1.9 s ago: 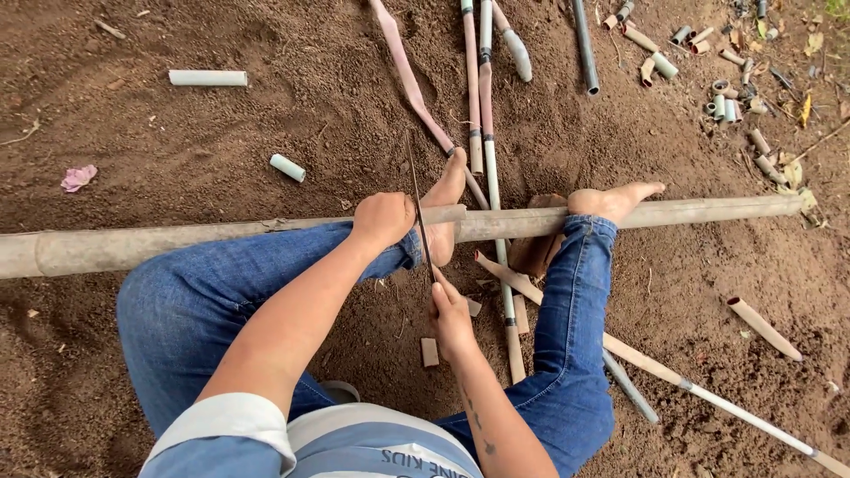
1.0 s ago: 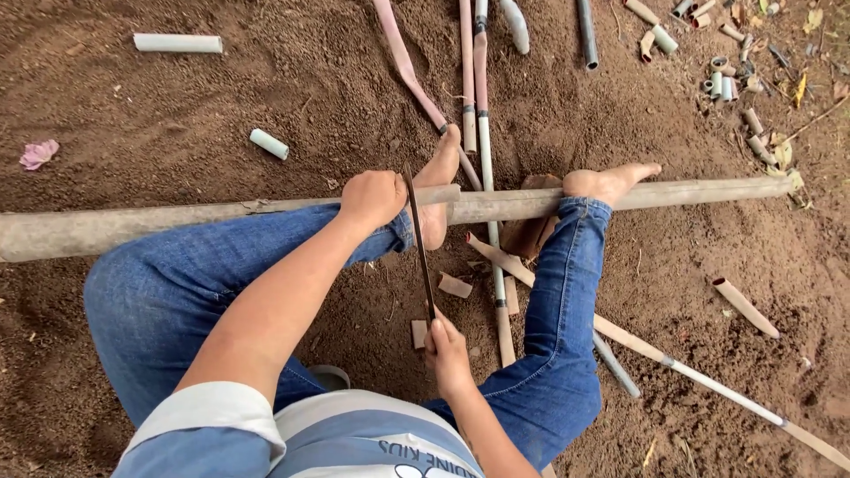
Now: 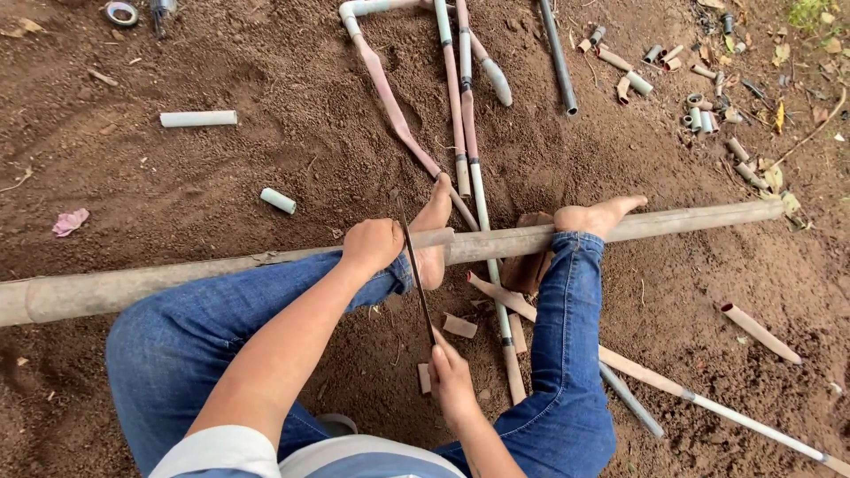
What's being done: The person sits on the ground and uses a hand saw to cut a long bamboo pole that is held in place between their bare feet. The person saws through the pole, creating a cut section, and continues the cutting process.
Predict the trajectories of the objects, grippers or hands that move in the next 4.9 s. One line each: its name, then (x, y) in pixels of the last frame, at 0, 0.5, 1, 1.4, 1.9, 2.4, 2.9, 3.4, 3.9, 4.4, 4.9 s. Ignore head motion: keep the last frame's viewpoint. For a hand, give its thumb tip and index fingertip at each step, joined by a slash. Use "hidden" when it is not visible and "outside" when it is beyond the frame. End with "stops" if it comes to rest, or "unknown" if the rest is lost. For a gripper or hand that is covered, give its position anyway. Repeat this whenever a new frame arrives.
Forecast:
hand saw with black handle: (422, 295) (417, 285) (413, 268) (416, 284) (423, 307) (423, 312) (419, 294) (418, 276) (415, 269) (415, 268) (422, 297)
right hand: (435, 348)/(430, 327) (428, 330)/(425, 309) (424, 314)/(421, 294) (426, 332)/(422, 312) (433, 356)/(429, 335) (433, 362)/(428, 342) (430, 342)/(426, 323) (427, 323)/(422, 303) (429, 314)/(422, 297) (430, 318)/(424, 300) (433, 347)/(428, 325)

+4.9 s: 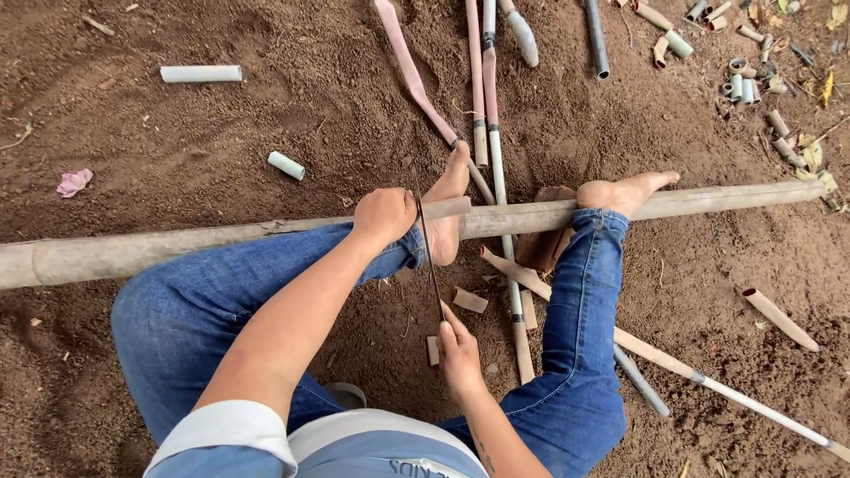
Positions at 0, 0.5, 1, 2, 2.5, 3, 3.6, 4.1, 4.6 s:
hand saw with black handle: (433, 275) (438, 288) (436, 286) (427, 246) (426, 242) (431, 268) (435, 273) (434, 293) (432, 280)
right hand: (442, 326)/(438, 304) (448, 335)/(443, 314) (445, 334)/(443, 316) (436, 296)/(428, 280) (435, 295)/(428, 279) (441, 318)/(434, 302) (445, 323)/(436, 307) (442, 343)/(429, 331) (440, 333)/(428, 320)

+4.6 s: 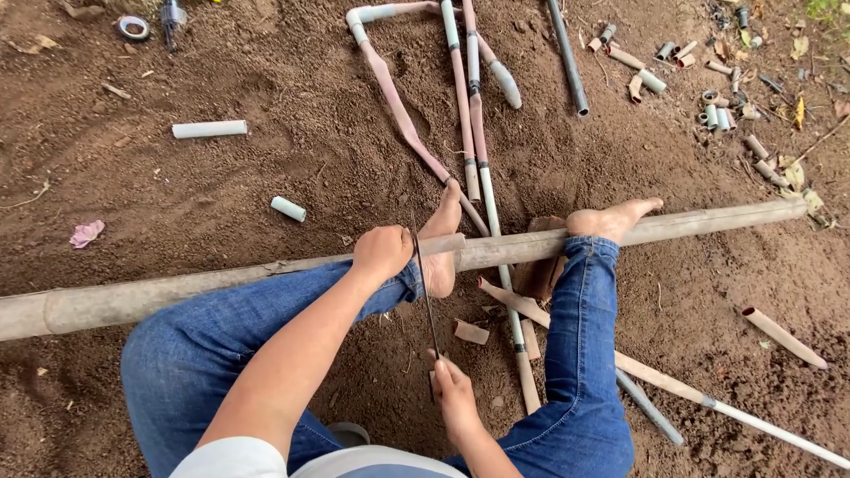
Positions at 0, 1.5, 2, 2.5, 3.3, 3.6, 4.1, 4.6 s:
hand saw with black handle: (429, 311) (444, 248) (437, 253) (425, 267) (431, 274) (441, 304) (442, 302) (438, 287)
right hand: (439, 363)/(427, 351) (463, 296)/(442, 286) (454, 302)/(438, 299) (445, 310)/(437, 288) (446, 316)/(441, 294) (454, 352)/(448, 328) (454, 350)/(450, 326) (453, 332)/(450, 308)

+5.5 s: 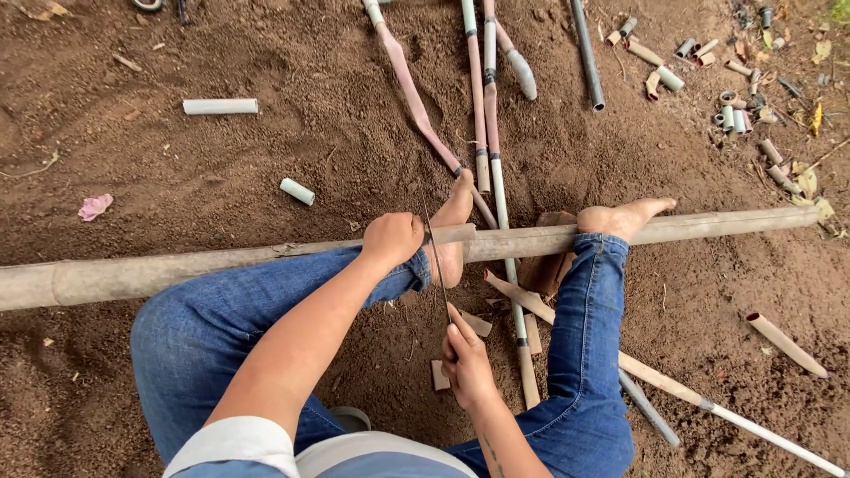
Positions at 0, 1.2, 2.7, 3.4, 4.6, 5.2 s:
hand saw with black handle: (441, 281) (437, 268) (448, 299) (445, 291) (438, 277) (442, 269)
right hand: (451, 329)/(447, 306) (448, 316)/(444, 294) (452, 350)/(450, 325) (449, 339)/(448, 315) (446, 326)/(444, 303) (449, 319)/(447, 296)

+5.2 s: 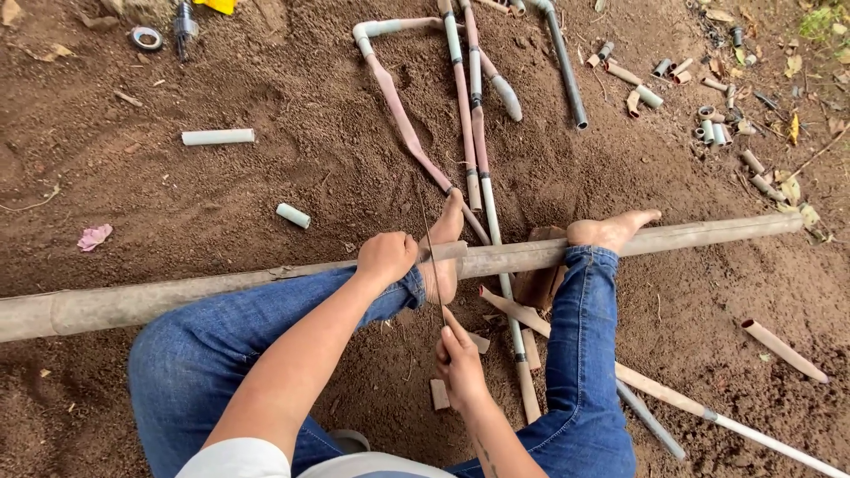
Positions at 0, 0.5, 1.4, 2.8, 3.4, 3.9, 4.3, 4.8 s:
hand saw with black handle: (436, 281) (435, 294) (434, 305) (439, 294) (434, 284) (434, 293) (436, 305) (431, 300)
right hand: (445, 330)/(442, 308) (442, 343)/(441, 321) (444, 356)/(440, 334) (449, 343)/(443, 322) (444, 329)/(440, 310) (450, 339)/(442, 320) (450, 350)/(444, 329) (445, 346)/(437, 326)

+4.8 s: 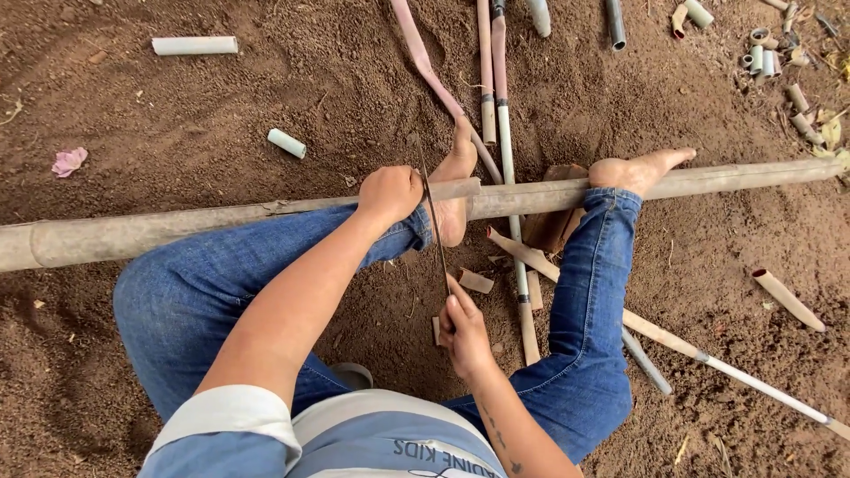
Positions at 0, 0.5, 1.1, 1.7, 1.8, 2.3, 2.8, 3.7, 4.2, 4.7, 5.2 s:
hand saw with black handle: (440, 248) (434, 233) (441, 245) (444, 253) (446, 258) (443, 258) (439, 249) (436, 233) (439, 254) (443, 268) (440, 254)
right hand: (450, 297)/(444, 276) (447, 283)/(443, 260) (450, 295)/(445, 272) (451, 304)/(445, 281) (454, 308)/(447, 286) (450, 309)/(445, 286) (447, 299)/(441, 276) (445, 285)/(442, 263) (446, 305)/(442, 281) (448, 318)/(444, 295) (446, 305)/(442, 281)

